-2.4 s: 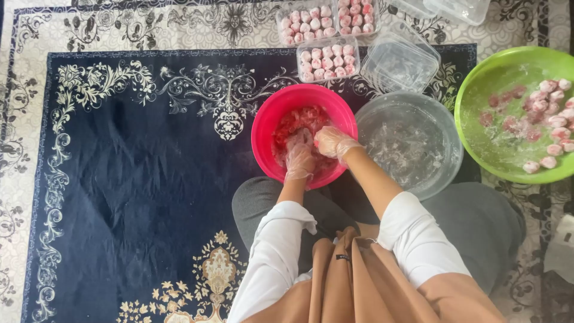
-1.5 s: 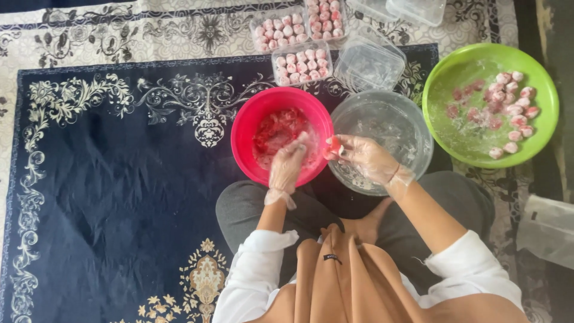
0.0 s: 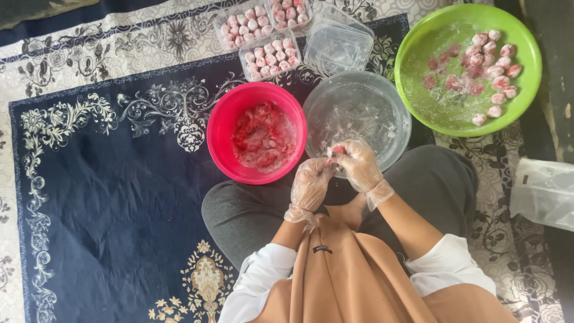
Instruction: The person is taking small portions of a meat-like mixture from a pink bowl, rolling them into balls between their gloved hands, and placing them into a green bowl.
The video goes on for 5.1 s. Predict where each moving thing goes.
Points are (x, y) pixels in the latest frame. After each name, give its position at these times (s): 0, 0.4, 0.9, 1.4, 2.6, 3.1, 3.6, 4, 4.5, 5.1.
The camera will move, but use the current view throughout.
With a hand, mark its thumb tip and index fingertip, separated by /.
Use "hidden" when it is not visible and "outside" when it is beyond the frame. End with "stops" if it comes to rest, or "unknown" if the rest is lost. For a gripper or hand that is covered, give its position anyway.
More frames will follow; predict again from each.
small pink meat ball: (337, 151) (330, 155) (334, 149) (332, 153) (337, 158) (318, 149) (318, 152) (325, 157) (326, 153) (333, 157)
left hand: (334, 169)/(336, 172) (336, 171)/(335, 170) (337, 159)/(342, 168) (339, 161)/(343, 158) (336, 165)/(339, 170) (318, 143)/(322, 148) (316, 155)/(319, 148) (330, 155)/(335, 156) (330, 152)/(340, 158) (341, 166)/(346, 162)
right hand: (330, 154)/(331, 152) (326, 149)/(324, 154) (327, 151)/(329, 149) (328, 139)/(328, 145) (333, 140)/(335, 143) (323, 153)/(314, 140) (319, 158)/(323, 139) (326, 150)/(326, 150) (325, 146)/(321, 148) (336, 143)/(333, 148)

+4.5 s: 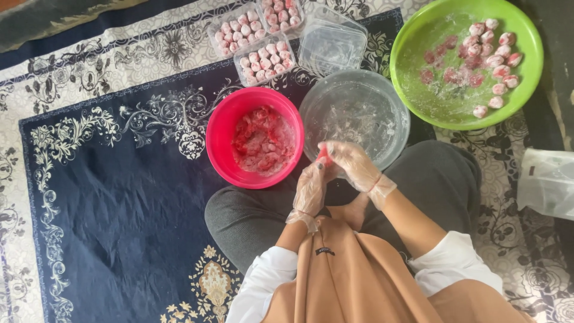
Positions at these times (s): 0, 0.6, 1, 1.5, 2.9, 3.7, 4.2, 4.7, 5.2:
small pink meat ball: (323, 155) (331, 158) (328, 156) (333, 163) (317, 157) (326, 161) (323, 154) (327, 156) (314, 149)
left hand: (326, 154)/(336, 159) (338, 167)/(344, 163) (337, 163)/(342, 160) (329, 166)/(335, 168) (313, 151)/(316, 147) (326, 157)/(328, 154) (328, 156)/(329, 148) (330, 158)/(333, 150) (328, 173)/(321, 154)
right hand: (321, 148)/(318, 150) (334, 143)/(331, 149) (319, 156)/(320, 152) (329, 145)/(329, 156) (319, 160)/(313, 153) (326, 147)/(324, 153) (317, 162)/(318, 149) (327, 144)/(329, 142) (316, 160)/(317, 144)

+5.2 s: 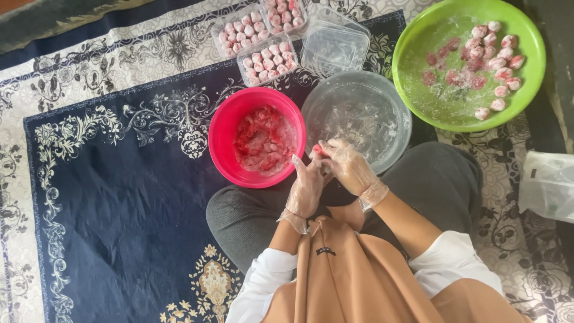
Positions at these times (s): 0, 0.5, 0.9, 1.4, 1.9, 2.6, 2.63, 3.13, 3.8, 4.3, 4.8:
small pink meat ball: (317, 150) (324, 160) (315, 171) (312, 171) (304, 168) (306, 173) (306, 173) (308, 176) (309, 173) (309, 171) (316, 172)
left hand: (331, 173)/(324, 154) (318, 171)/(317, 154) (276, 145)/(309, 133) (272, 151)/(301, 137) (293, 143)/(303, 129) (283, 147)/(301, 128) (282, 147)/(301, 129) (276, 150)/(310, 141) (272, 151)/(302, 136) (274, 150)/(305, 142) (276, 143)/(306, 135)
right hand: (319, 161)/(320, 144) (325, 154)/(322, 143) (317, 170)/(313, 161) (309, 178)/(308, 168) (315, 165)/(310, 157) (314, 170)/(311, 168) (313, 172)/(312, 168) (312, 179)/(305, 172) (307, 181)/(307, 175) (307, 181)/(304, 164) (318, 163)/(317, 160)

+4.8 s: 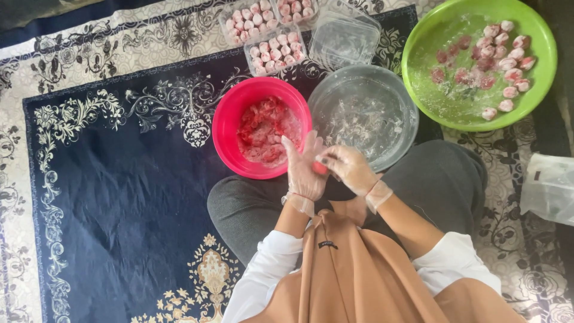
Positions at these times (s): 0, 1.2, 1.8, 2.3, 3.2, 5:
left hand: (280, 136)/(311, 130) (298, 185)/(299, 150) (303, 144)/(333, 135) (299, 168)/(311, 130) (301, 170)/(305, 134) (344, 132)/(324, 118)
right hand: (321, 159)/(321, 156) (306, 172)/(313, 135) (317, 156)/(327, 125) (302, 168)/(314, 133) (315, 148)/(329, 116) (305, 148)/(319, 115)

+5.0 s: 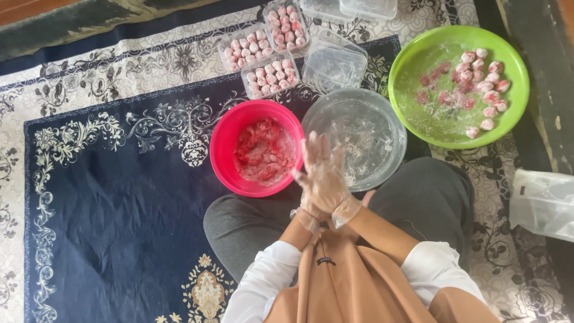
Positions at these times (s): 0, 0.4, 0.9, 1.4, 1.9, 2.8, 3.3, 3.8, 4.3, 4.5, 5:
small pink meat ball: hidden (324, 181) (318, 169) (340, 169) (335, 176) (347, 179) (329, 171) (339, 162) (353, 149) hidden hidden
left hand: (336, 148)/(317, 134) (296, 153)/(330, 136) (287, 153)/(313, 140) (280, 159)/(274, 141) (276, 160)/(273, 146) (274, 160)/(274, 146) (275, 159)/(275, 146) (276, 159)/(276, 146) (281, 158)/(281, 146) (285, 158)/(284, 145) (288, 154)/(288, 142)
right hand: (300, 164)/(313, 133) (322, 160)/(320, 130) (316, 175)/(312, 161) (338, 173)/(340, 171) (355, 173)/(359, 175) (345, 183)/(349, 181) (329, 177)/(326, 171) (340, 176)/(350, 174) (351, 149)/(348, 146) (421, 114)/(420, 106) (475, 126)/(497, 111)

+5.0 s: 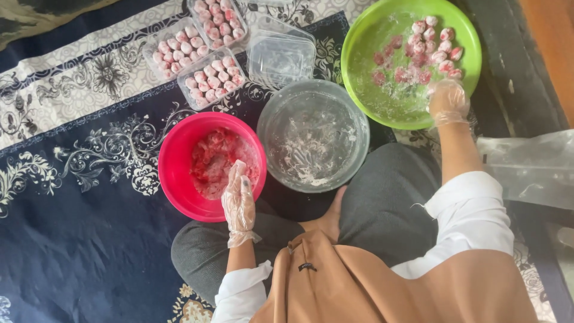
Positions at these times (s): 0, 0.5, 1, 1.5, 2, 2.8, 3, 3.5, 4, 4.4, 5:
lump of red meat mixture: hidden hidden hidden hidden hidden (232, 171) (223, 168) (242, 159) (223, 177) (240, 178) (230, 179)
left hand: (244, 180)/(242, 163) (242, 176)/(241, 162) (196, 183)/(192, 170) (186, 180)/(180, 170) (181, 182)/(177, 171) (201, 177)/(200, 168) (217, 181)/(216, 173) (222, 185)/(223, 178) (201, 179)/(218, 179) (210, 190)/(219, 176) (218, 187)/(216, 169)
right hand: (434, 98)/(453, 80) (449, 90)/(451, 90) (263, 146)/(258, 142) (233, 164)/(245, 149) (242, 164)/(241, 161) (232, 180)/(229, 175) (228, 173)/(227, 167) (244, 158)/(239, 156) (230, 182)/(219, 165) (244, 175)/(239, 167) (236, 184)/(227, 175)

